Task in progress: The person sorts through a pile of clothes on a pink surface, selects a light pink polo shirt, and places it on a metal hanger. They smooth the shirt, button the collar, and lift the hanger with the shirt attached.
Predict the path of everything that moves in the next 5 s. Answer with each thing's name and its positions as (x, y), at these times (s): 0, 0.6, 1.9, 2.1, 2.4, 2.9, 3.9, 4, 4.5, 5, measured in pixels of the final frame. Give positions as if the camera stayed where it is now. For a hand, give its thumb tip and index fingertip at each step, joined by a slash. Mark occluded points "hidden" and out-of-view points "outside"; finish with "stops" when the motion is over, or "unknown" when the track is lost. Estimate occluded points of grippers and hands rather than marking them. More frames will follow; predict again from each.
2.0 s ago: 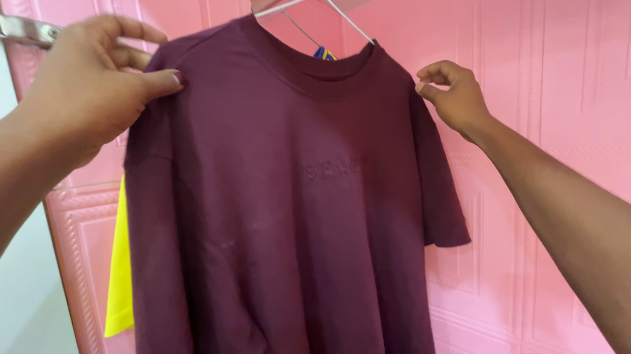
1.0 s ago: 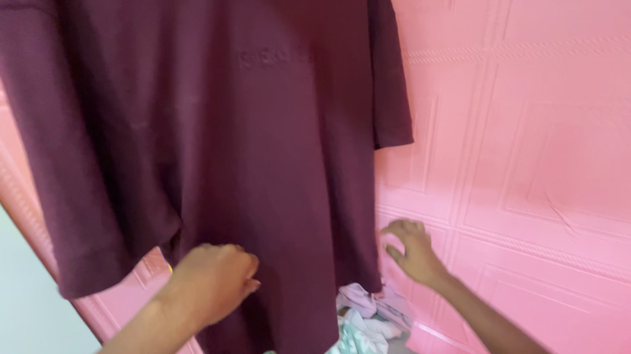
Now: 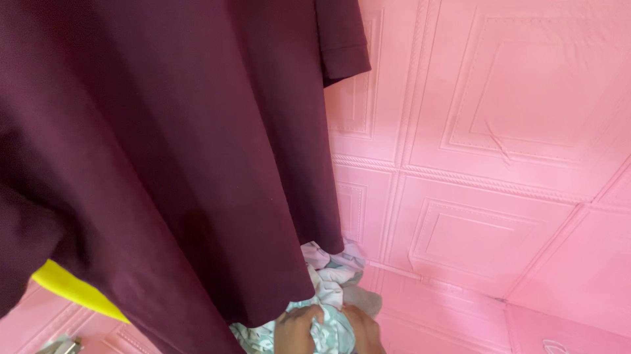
green floral shirt: (325, 332) (324, 323) outside (358, 349) outside (413, 351) (389, 352) outside (432, 328) (430, 320)
left hand: (307, 327)/(318, 322) (301, 336)/(290, 320) outside outside (342, 292)/(344, 273) (279, 288)/(269, 281) (268, 297)/(241, 278) (278, 310)/(248, 291) (313, 302)/(309, 281) (320, 261)/(311, 250)
right hand: (334, 329)/(345, 311) (362, 324)/(360, 303) outside outside outside (544, 352)/(532, 351) (507, 329)/(498, 321) (511, 334)/(506, 321) (555, 311)/(538, 292) (578, 304)/(557, 288)

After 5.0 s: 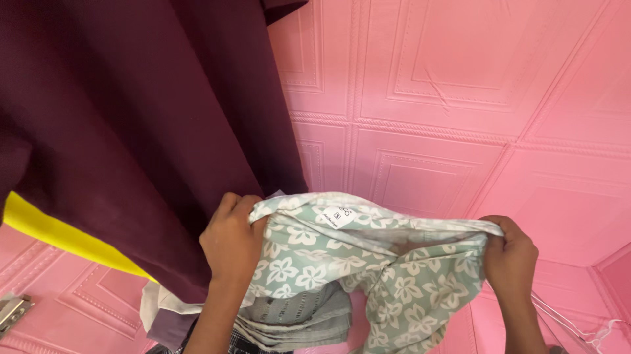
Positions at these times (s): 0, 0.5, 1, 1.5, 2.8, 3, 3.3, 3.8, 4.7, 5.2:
green floral shirt: (370, 256) (361, 260) (344, 258) (332, 294) (225, 297) (238, 288) (248, 293) (240, 295) (212, 270) (218, 269)
light pink polo shirt: (310, 209) (310, 209) (310, 209) (310, 209) (310, 209) (310, 209) (260, 187) (313, 205) (421, 236) (446, 247)
left hand: (266, 211)/(257, 200) (259, 212)/(260, 198) (226, 210)/(232, 200) (310, 270)/(304, 251) (276, 285)/(259, 252) (264, 295)/(251, 262) (266, 308)/(264, 278) (219, 274)/(231, 247) (279, 245)/(287, 227) (303, 242)/(306, 216)
right hand: (499, 234)/(484, 222) (471, 239)/(462, 228) (464, 250)/(454, 229) (397, 253)/(376, 251) (258, 316)/(249, 303) (261, 305)/(251, 295) (266, 236)/(275, 219) (367, 207)/(358, 207) (510, 219)/(500, 218) (556, 235)/(539, 237)

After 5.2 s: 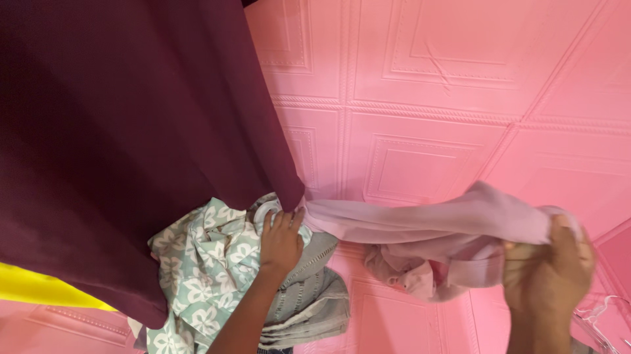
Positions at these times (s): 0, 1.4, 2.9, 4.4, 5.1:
light pink polo shirt: (449, 239) (453, 280) (335, 224) (362, 234) (298, 189)
white polka-dot shirt: hidden hidden hidden (463, 180) (492, 201)
left hand: (298, 236)/(300, 209) (335, 243)/(335, 232) (253, 196)/(246, 189) (359, 260)/(365, 239) (269, 165)/(268, 156)
right hand: (565, 221)/(547, 223) (555, 232)/(551, 227) (325, 248)/(327, 226) (503, 198)/(502, 168) (543, 201)/(524, 181)

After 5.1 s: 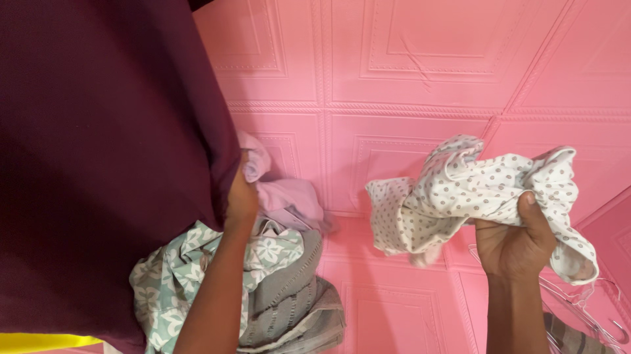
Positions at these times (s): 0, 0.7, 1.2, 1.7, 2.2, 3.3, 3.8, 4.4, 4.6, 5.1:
light pink polo shirt: (281, 195) (306, 213) (306, 213) (306, 213) (306, 213) (306, 213) (306, 213) (306, 213) (306, 213) (291, 208)
white polka-dot shirt: (478, 197) (451, 228) (466, 257) (456, 340) (438, 335) (418, 330) (331, 207) (204, 212) (201, 210) (223, 216)
left hand: (249, 172)/(248, 162) (315, 269)/(324, 241) (401, 295)/(400, 255) (377, 307)/(389, 316) (373, 325)/(365, 302) (410, 342)/(362, 287) (287, 186)/(270, 169) (175, 223)/(145, 193) (195, 223)/(154, 196) (276, 220)/(268, 194)
right hand: (529, 194)/(508, 173) (470, 208)/(463, 192) (483, 255)/(465, 241) (484, 287)/(491, 298) (456, 313)/(454, 303) (411, 313)/(403, 299) (411, 293)/(406, 272) (403, 306)/(397, 291) (398, 312)/(388, 295) (403, 317)/(393, 301)

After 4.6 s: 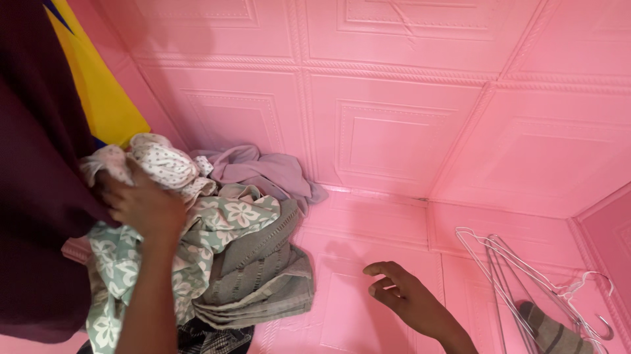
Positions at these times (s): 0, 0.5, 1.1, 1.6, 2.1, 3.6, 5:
light pink polo shirt: (264, 174) (267, 176) (295, 181) (329, 227) (355, 242) (393, 274) (413, 285)
white polka-dot shirt: (156, 169) (222, 162) stops
left hand: (168, 188)/(123, 156) (258, 190)/(251, 162) (299, 181)/(300, 165) (390, 273)/(396, 252) (394, 280)/(397, 248) (403, 342)/(390, 284) (388, 305)/(394, 277)
right hand: (373, 289)/(366, 272) (378, 295)/(371, 278) (383, 288)/(378, 267) (385, 295)/(403, 238) (413, 282)/(409, 271) (458, 295)/(451, 282) outside/(418, 334)

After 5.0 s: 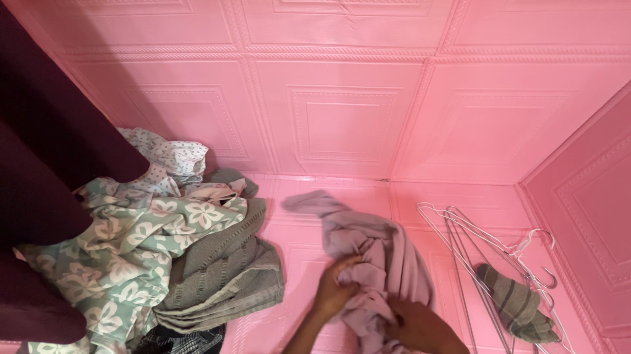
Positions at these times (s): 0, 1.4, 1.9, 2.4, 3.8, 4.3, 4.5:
light pink polo shirt: (375, 264) (365, 295) (379, 294) (378, 286) (356, 251) (351, 257) (351, 257)
left hand: (355, 287)/(358, 258) (353, 247)/(354, 229) (317, 298)/(314, 281) (321, 273)/(319, 261) (304, 244)/(307, 235) (322, 326)/(324, 304) (308, 284)/(310, 278)
right hand: (387, 331)/(385, 309) (393, 274)/(388, 235) (420, 263)/(407, 252) (449, 238)/(438, 218) (399, 299)/(396, 308) (412, 302)/(402, 286) (430, 273)/(427, 268)

